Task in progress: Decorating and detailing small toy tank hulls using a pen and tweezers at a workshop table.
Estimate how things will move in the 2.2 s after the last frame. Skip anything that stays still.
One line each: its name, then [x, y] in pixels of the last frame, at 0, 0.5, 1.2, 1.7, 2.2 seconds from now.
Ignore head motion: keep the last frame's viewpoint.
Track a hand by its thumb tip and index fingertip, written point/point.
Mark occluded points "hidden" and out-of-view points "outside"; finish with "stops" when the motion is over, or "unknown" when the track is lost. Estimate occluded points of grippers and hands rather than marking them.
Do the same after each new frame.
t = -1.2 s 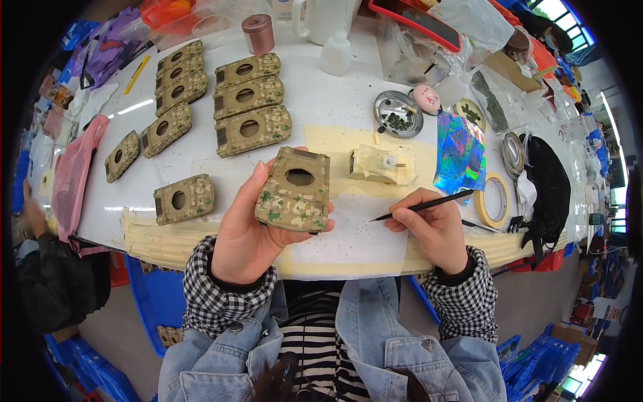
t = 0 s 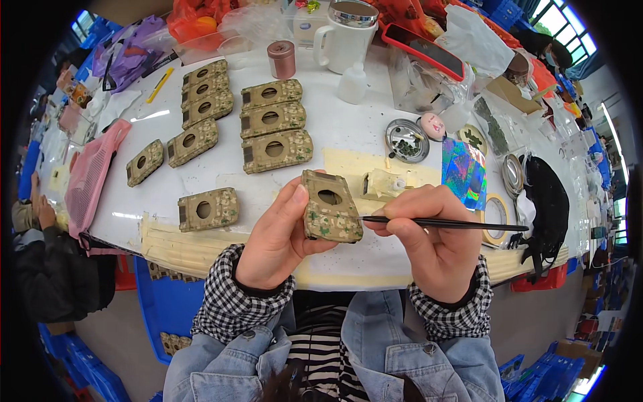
black tweezers: [442, 223] [432, 227] stops
right hand: [386, 225]/[392, 216] [372, 227]/[379, 215] unknown

